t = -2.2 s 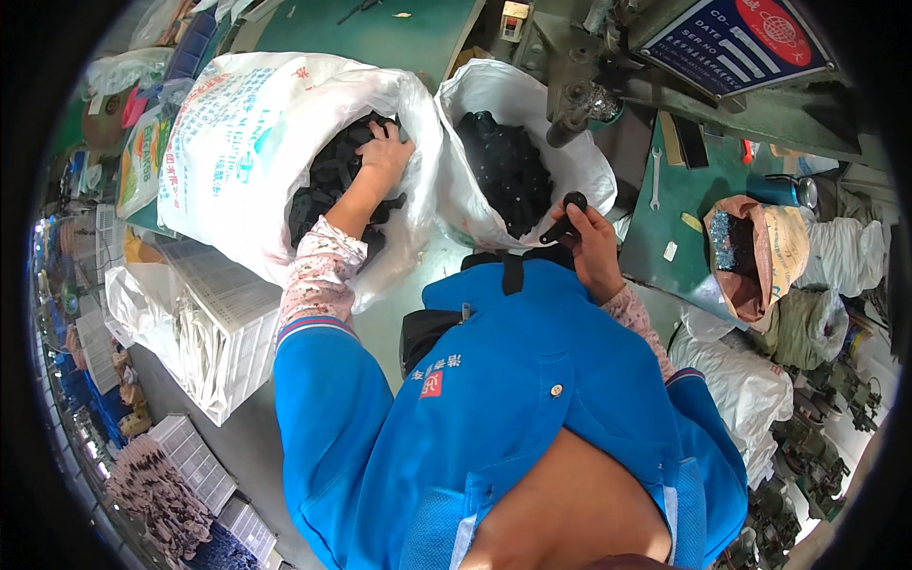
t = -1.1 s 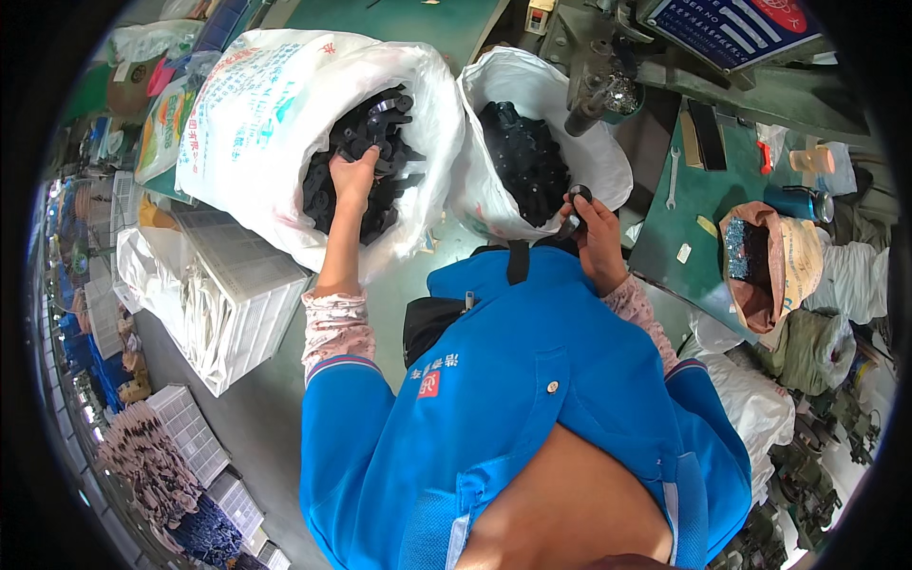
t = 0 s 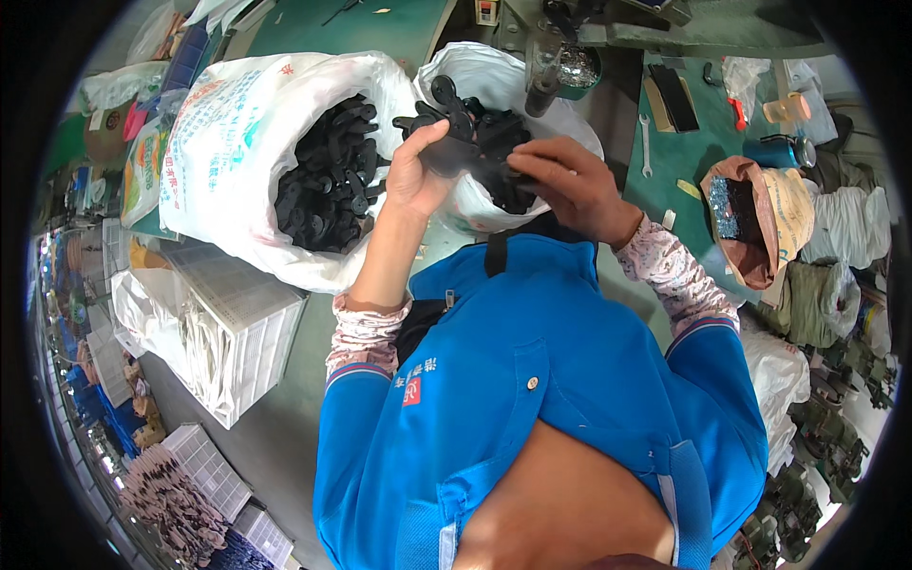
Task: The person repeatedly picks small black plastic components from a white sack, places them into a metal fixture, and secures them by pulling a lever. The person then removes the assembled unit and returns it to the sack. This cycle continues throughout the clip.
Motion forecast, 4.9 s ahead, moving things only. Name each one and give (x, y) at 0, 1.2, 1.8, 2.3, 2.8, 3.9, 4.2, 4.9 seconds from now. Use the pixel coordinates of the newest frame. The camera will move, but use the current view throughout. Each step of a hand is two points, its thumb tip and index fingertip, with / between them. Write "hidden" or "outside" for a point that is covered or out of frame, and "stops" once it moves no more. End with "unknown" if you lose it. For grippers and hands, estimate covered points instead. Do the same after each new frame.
bunch of black plastic parts: (447, 134) (487, 143) (507, 169) (471, 146) (478, 139) (489, 147) (486, 142) (505, 152)
black plastic hinged arm piece: (519, 165) (544, 65) hidden hidden hidden hidden hidden hidden
black plastic hinged arm piece: hidden hidden hidden hidden hidden (540, 147) (563, 106) (554, 73)
left hand: (439, 123)/(455, 113) (498, 140)/(497, 137) (504, 142)/(520, 152) (463, 122)/(482, 129) (461, 115)/(483, 122) (523, 156)/(518, 145) (512, 141)/(513, 135) (507, 140)/(522, 138)
right hand: (532, 185)/(518, 157) (549, 120)/(538, 111) (556, 169)/(546, 135) (572, 57)/(558, 55) (535, 156)/(519, 139) (546, 160)/(541, 136) (570, 105)/(561, 86) (565, 72)/(553, 74)

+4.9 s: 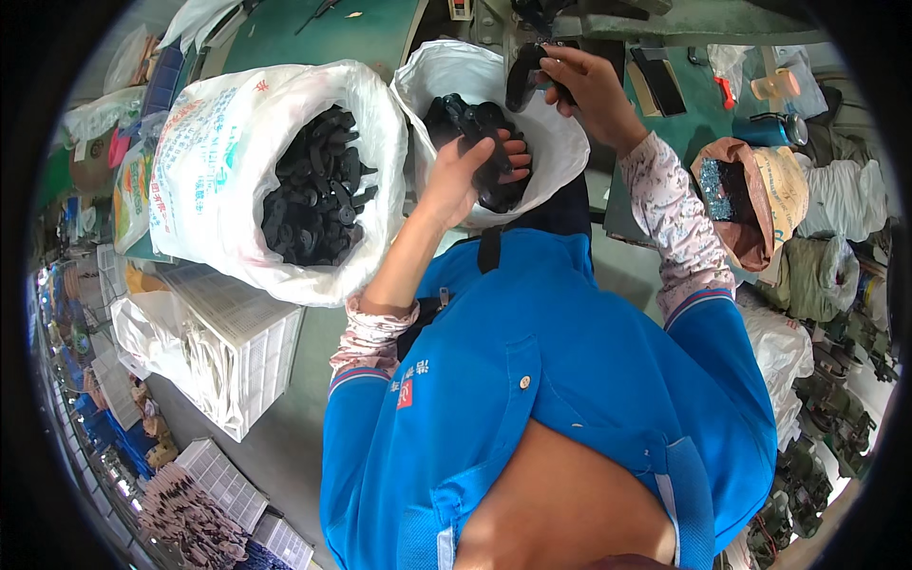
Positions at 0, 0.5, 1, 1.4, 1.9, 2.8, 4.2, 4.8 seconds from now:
bunch of black plastic parts: (487, 151) (484, 143) (487, 162) (470, 172) hidden hidden hidden hidden
bunch of black plastic parts: hidden hidden hidden hidden hidden hidden (304, 187) (348, 164)
black plastic hinged arm piece: (533, 66) (513, 65) hidden hidden hidden hidden hidden hidden
black plastic hinged arm piece: hidden hidden (520, 138) (526, 46) hidden hidden hidden hidden
black plastic hinged arm piece: hidden hidden hidden hidden (486, 177) (540, 195) (513, 188) (501, 153)
left hand: (489, 139)/(504, 135) (497, 126)/(508, 115) (500, 139)/(504, 125) (475, 141)/(480, 125) (476, 126)/(482, 117) (359, 174)/(328, 111) (288, 179)/(287, 164) (346, 172)/(328, 162)
right hand: (544, 65)/(532, 67) (548, 123)/(540, 117) (537, 139)/(528, 125) (547, 56)/(536, 51) (500, 180)/(493, 173) (535, 203)/(534, 205) (508, 188)/(499, 166) (503, 152)/(490, 141)

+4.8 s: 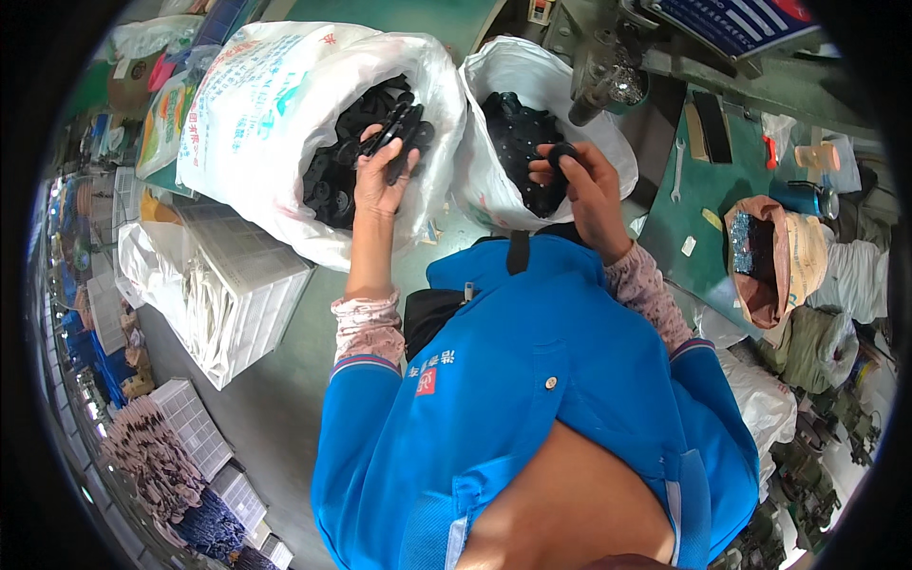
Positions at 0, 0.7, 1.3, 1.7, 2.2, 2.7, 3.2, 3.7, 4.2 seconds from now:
bunch of black plastic parts: (399, 137) (519, 117) (513, 117) (504, 115) (509, 122) (538, 138) (561, 186) (556, 162) (541, 167)
black plastic hinged arm piece: (560, 161) (578, 151) (608, 126) (624, 87) (606, 81) (606, 81) hidden hidden hidden
black plastic hinged arm piece: hidden hidden hidden hidden hidden hidden hidden (608, 77) (588, 80)
left hand: (396, 144)/(379, 130) (536, 124)/(526, 108) (532, 125)/(526, 108) (512, 120)/(508, 104) (522, 124)/(521, 112) (543, 138)/(545, 130) (581, 203)/(581, 191) (557, 149)/(558, 145) (554, 134)/(563, 152)
right hand: (560, 160)/(549, 147) (583, 145)/(571, 127) (614, 132)/(611, 106) (635, 91)/(628, 72) (599, 132)/(597, 115) (599, 176)/(594, 160) (580, 150)/(571, 125) (618, 78)/(609, 80) (596, 176)/(584, 151)

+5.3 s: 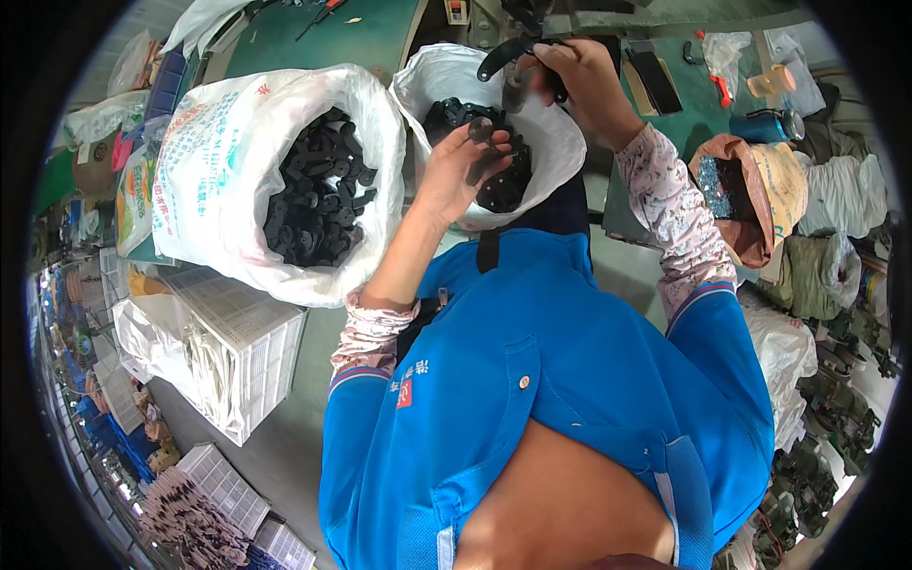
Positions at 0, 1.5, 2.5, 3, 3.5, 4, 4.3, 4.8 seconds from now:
black plastic hinged arm piece: hidden (535, 91) (530, 58) hidden hidden hidden hidden hidden
left hand: (480, 148)/(488, 123) (505, 159)/(502, 135) (309, 261)/(281, 206) (307, 240)/(282, 206) (326, 239)/(317, 193) (341, 202)/(336, 161) (334, 205)/(331, 164) (297, 162)/(271, 145)
right hand: (538, 57)/(523, 53) (546, 97)/(536, 76) (561, 78)/(548, 77) (501, 169)/(498, 149) (502, 179)/(496, 164) (507, 183)/(501, 170) (514, 185)/(509, 170) (514, 186)/(508, 172)

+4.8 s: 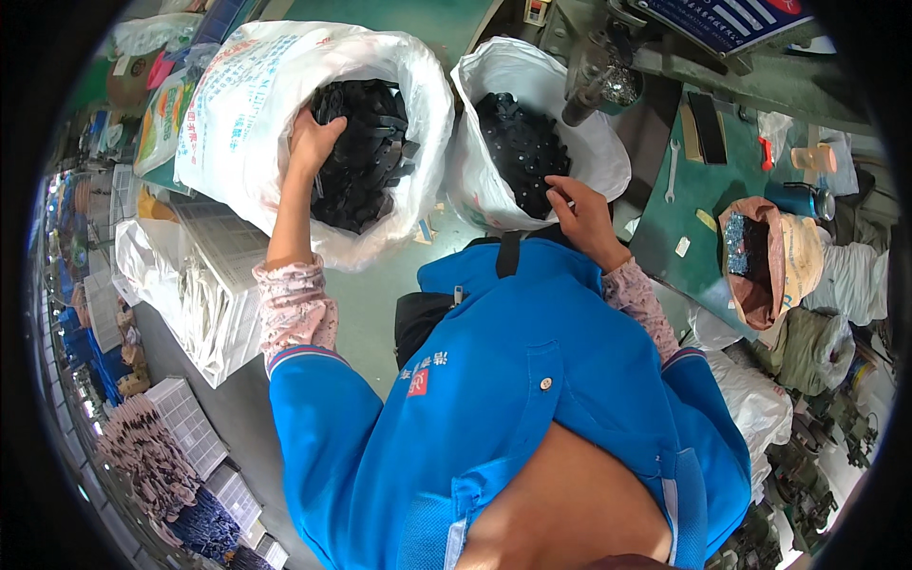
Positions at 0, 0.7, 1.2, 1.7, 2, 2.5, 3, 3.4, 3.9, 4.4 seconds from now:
bunch of black plastic parts: hidden (375, 135) (362, 142) (425, 131) (471, 114) (478, 101) (481, 104) (475, 100) (499, 113) (488, 111)
black plastic hinged arm piece: hidden hidden (396, 183) (478, 152) (555, 157) (613, 93) (594, 64) (594, 78) hidden hidden
black plastic hinged arm piece: hidden hidden hidden hidden hidden hidden hidden hidden (538, 194) (566, 157)
left hand: (343, 117)/(320, 94) (363, 122)/(371, 114) (328, 138)/(333, 133) (403, 116)/(416, 110) (454, 96)/(458, 91) (473, 97)/(479, 89) (477, 99)/(485, 91) (470, 93)/(480, 86) (485, 106)/(501, 98) (501, 120)/(512, 99)
right hand: (553, 195)/(550, 180) (469, 200)/(464, 200) (405, 191)/(402, 199) (491, 168)/(478, 132) (550, 176)/(539, 153) (629, 105)/(625, 83) (614, 75)/(602, 81) (581, 149)/(580, 117) (550, 212)/(546, 201) (577, 152)/(568, 127)

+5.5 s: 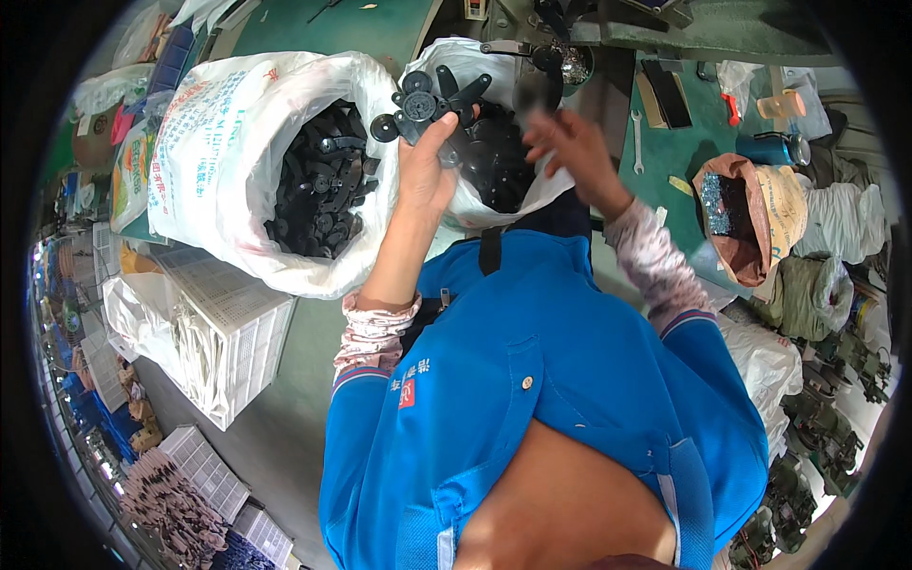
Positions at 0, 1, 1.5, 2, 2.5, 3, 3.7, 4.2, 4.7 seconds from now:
bunch of black plastic parts: (429, 111) (456, 114) (430, 114) (443, 109) (439, 113) (471, 125) (450, 126) (469, 128) (456, 124)
black plastic hinged arm piece: hidden (517, 149) (552, 63) (543, 63) hidden hidden hidden hidden hidden
black plastic hinged arm piece: hidden hidden hidden hidden (527, 141) (501, 185) (542, 60) (535, 66) hidden
left hand: (454, 117)/(448, 98) (479, 125)/(477, 107) (442, 115)/(449, 102) (460, 111)/(465, 100) (446, 109)/(454, 98) (464, 120)/(491, 113) (450, 121)/(461, 113) (481, 132)/(488, 118) (482, 132)/(486, 109)
right hand: (534, 120)/(529, 120) (524, 147)/(517, 136) (569, 65)/(557, 52) (510, 134)/(513, 134) (531, 145)/(526, 140) (521, 208)/(488, 193) (559, 64)/(547, 53) (519, 139)/(528, 100) (540, 128)/(539, 123)

